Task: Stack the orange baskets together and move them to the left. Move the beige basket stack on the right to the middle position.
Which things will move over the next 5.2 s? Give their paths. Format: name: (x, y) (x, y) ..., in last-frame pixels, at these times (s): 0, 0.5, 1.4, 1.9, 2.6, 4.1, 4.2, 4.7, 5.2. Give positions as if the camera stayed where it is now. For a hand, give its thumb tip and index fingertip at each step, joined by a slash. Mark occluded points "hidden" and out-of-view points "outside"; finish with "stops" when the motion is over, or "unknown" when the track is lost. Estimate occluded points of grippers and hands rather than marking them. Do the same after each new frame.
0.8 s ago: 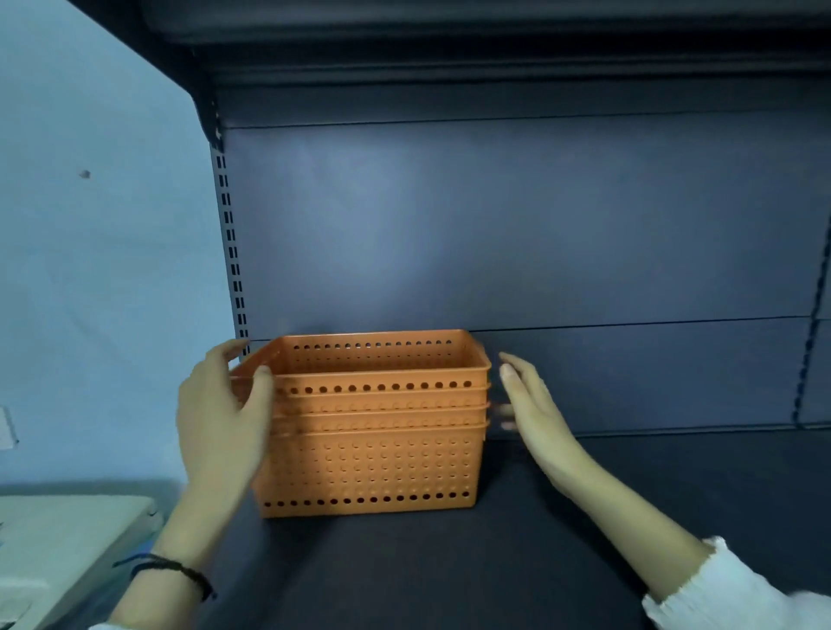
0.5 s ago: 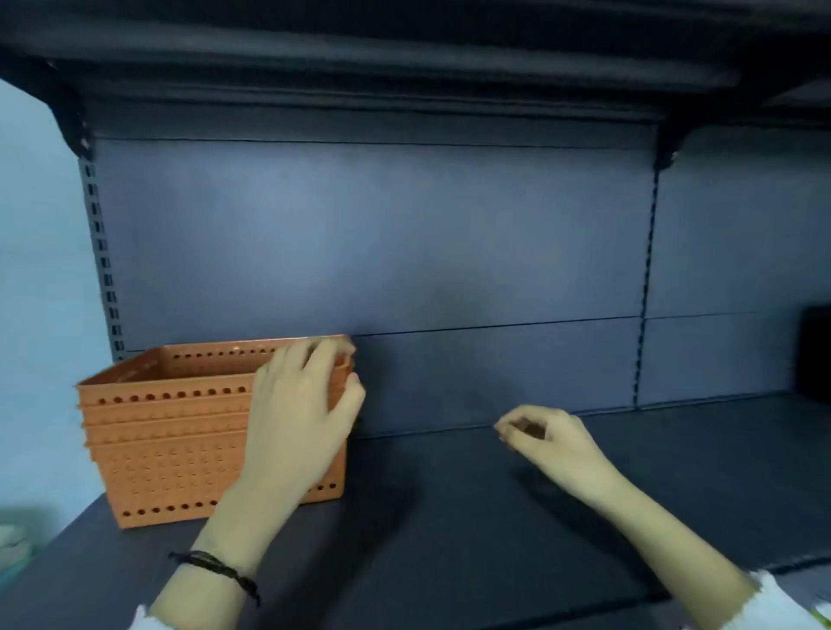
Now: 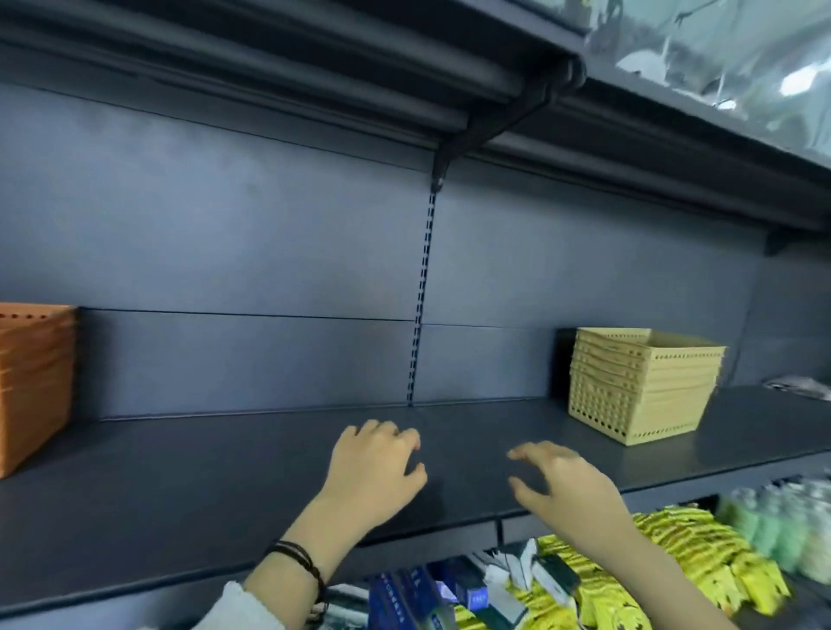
stack of beige perforated baskets: (645, 383) (645, 383) (666, 384) (659, 389) (620, 396) (223, 418) (214, 413) (179, 390) (187, 380)
left hand: (425, 455)/(420, 435) (569, 408)/(559, 391) (684, 381)/(624, 347) (655, 388)/(627, 362) (628, 402)/(594, 365) (75, 415)/(12, 370) (62, 410)/outside (63, 410)/outside (68, 408)/(23, 364)
right hand: (507, 474)/(503, 447) (620, 441)/(614, 417) (715, 379)/(721, 359) (718, 393)/(699, 371) (690, 390)/(668, 351) (291, 402)/(330, 354) (277, 399)/(326, 350) (215, 396)/(271, 354) (226, 381)/(281, 359)

